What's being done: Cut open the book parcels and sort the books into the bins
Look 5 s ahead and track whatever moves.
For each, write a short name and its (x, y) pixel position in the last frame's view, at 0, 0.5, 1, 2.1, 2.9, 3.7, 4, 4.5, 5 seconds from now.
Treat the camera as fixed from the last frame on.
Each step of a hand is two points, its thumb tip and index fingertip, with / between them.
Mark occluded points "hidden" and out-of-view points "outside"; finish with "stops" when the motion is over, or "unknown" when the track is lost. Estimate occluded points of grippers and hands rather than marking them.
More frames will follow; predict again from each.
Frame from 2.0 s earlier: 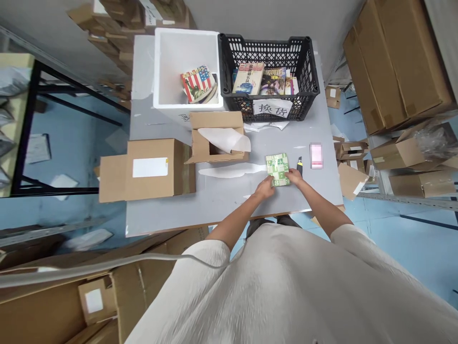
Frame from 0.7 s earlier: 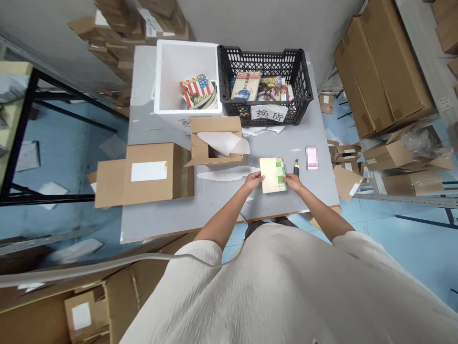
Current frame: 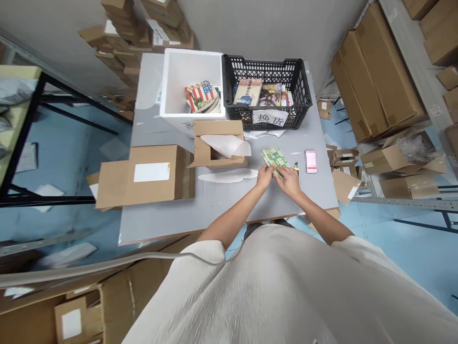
green patterned book: (275, 160) (278, 169) (275, 156) (212, 94) (196, 85) stops
white wrapping sheet: (226, 145) (226, 145) (226, 145) (226, 145) (220, 145) (205, 151) (202, 145) (202, 145) (208, 145)
left hand: (277, 163)/(275, 166) (269, 168)/(270, 170) (270, 158)/(268, 156) (186, 121)/(183, 115) (211, 153)/(221, 144) (205, 160)/(210, 152) (211, 174)/(211, 149) (206, 155)/(206, 147) (212, 169)/(212, 154)
right hand: (274, 175)/(274, 170) (290, 171)/(287, 173) (289, 164)/(286, 162) (205, 121)/(214, 114) (229, 154)/(237, 142) (224, 159)/(224, 160) (236, 140)/(233, 140) (244, 153)/(244, 145) (242, 165)/(240, 152)

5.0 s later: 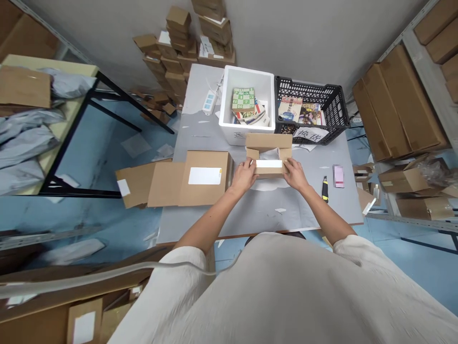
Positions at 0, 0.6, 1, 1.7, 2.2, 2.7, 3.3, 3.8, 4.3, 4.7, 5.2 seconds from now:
open cardboard box with flaps: (268, 158) (317, 154) (367, 166) hidden hidden hidden hidden hidden hidden hidden hidden
white wrapping sheet: (269, 155) (328, 155) (390, 169) hidden hidden hidden hidden hidden hidden hidden hidden
taped cardboard parcel with white labels: (206, 178) (206, 178) (206, 178) (206, 178) (206, 178) (206, 178) (209, 176) (216, 174) (219, 175) (231, 172) (273, 171)
left hand: (258, 175)/(258, 162) (298, 170)/(301, 161) (344, 175)/(346, 172) (362, 186)/(366, 182) (342, 185)/(345, 178) (302, 189)/(302, 180) (222, 198)/(224, 186) (208, 201)/(201, 186) (211, 203)/(206, 188) (225, 202)/(220, 188) (269, 197)/(266, 186)
right hand: (283, 174)/(281, 162) (324, 178)/(325, 166) (368, 191)/(369, 186) (380, 203)/(378, 196) (356, 192)/(352, 186) (319, 185)/(314, 181) (247, 194)/(242, 189) (227, 196)/(224, 188) (224, 197)/(224, 192) (237, 197)/(239, 191) (280, 193)/(280, 189)

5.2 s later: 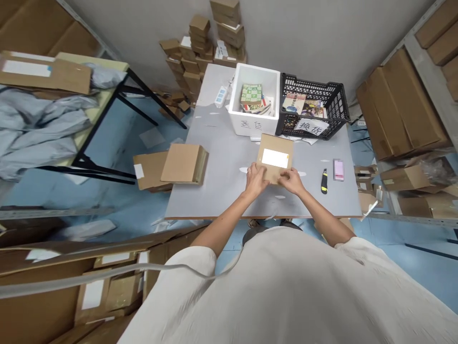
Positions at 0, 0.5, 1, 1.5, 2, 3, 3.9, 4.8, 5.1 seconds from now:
taped cardboard parcel with white labels: (274, 160) (297, 164) (297, 166) (296, 167) (293, 167) (293, 167) (291, 163) stops
left hand: (269, 183)/(266, 171) (292, 185)/(290, 176) (297, 186)/(298, 179) (297, 187)/(299, 184) (279, 178)/(280, 176) (280, 159)/(275, 147) (276, 164)/(270, 157) (283, 157)/(274, 139) (278, 158)/(270, 152)
right hand: (279, 179)/(280, 175) (304, 182)/(303, 179) (303, 164)/(300, 158) (299, 161)/(298, 153) (309, 163)/(313, 160) (315, 159)/(316, 152) (311, 164)/(315, 159) (314, 157)/(321, 148) (314, 159)/(315, 161)

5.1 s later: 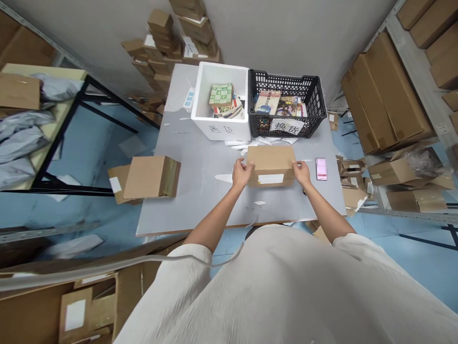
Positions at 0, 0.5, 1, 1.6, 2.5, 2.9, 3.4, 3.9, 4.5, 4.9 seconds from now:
taped cardboard parcel with white labels: (270, 165) (272, 172) (273, 171) (274, 169) (266, 169) (248, 167) (236, 169) (266, 165) (276, 165) (252, 163)
left hand: (252, 164)/(244, 158) (253, 168)/(247, 160) (257, 161)/(247, 149) (257, 170)/(249, 159) (264, 176)/(268, 170) (251, 173)/(254, 163) (222, 173)/(226, 162) (253, 169)/(257, 158) (281, 173)/(282, 170) (259, 169)/(263, 165)
right hand: (292, 162)/(295, 162) (290, 172)/(293, 164) (289, 161)/(296, 153) (294, 168)/(298, 165) (294, 164)/(289, 163) (264, 167)/(265, 162) (251, 173)/(255, 163) (279, 172)/(282, 162) (292, 170)/(294, 158) (269, 168)/(270, 155)

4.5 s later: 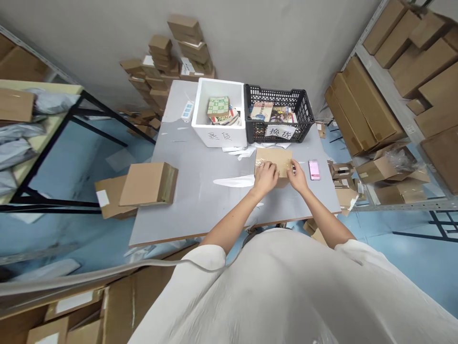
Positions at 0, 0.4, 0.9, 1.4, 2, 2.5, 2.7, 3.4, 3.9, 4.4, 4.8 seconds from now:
taped cardboard parcel with white labels: (273, 164) (250, 163) (240, 168) (252, 168) (266, 170) stops
black and yellow utility knife: (302, 180) (302, 180) (302, 180) (302, 180) (302, 180) (300, 180) (299, 180) (304, 173) (275, 164) (262, 168) (261, 168)
left hand: (278, 172)/(279, 170) (258, 169)/(261, 165) (218, 174)/(222, 168) (232, 177)/(234, 172) (258, 181)/(260, 174) (265, 184)/(261, 174) (264, 185)/(260, 174) (263, 185)/(260, 174) (258, 183)/(261, 177) stops
right hand: (287, 168)/(289, 158) (267, 168)/(267, 157) (258, 178)/(261, 168) (269, 176)/(272, 167) (288, 177)/(287, 173) (298, 186)/(300, 185) (296, 186)/(299, 185) (303, 174)/(303, 171) (279, 166)/(275, 165) (263, 170)/(262, 169) (263, 170)/(263, 169)

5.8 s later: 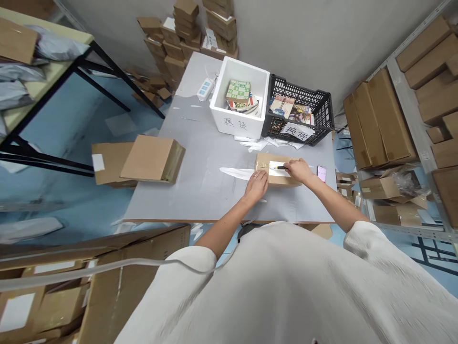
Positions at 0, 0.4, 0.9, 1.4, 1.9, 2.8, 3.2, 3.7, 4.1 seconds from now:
black and yellow utility knife: (283, 168) (289, 169) (303, 172) (321, 174) (316, 177) (308, 172) (311, 180) (313, 177) (308, 178)
left hand: (267, 181)/(271, 175) (266, 180)/(270, 174) (265, 180)/(269, 175) (274, 179)/(275, 172) (285, 184)/(288, 172) (285, 185)/(288, 173) (284, 185)/(287, 172) (285, 171)/(288, 163) (286, 170)/(289, 160)
right hand: (286, 169)/(285, 169) (292, 170)/(291, 170) (307, 173)/(305, 173) (323, 176)/(321, 176) (317, 180)/(314, 179) (309, 174)/(305, 173) (307, 181)/(309, 185) (313, 178)/(310, 181) (309, 181)/(304, 175)

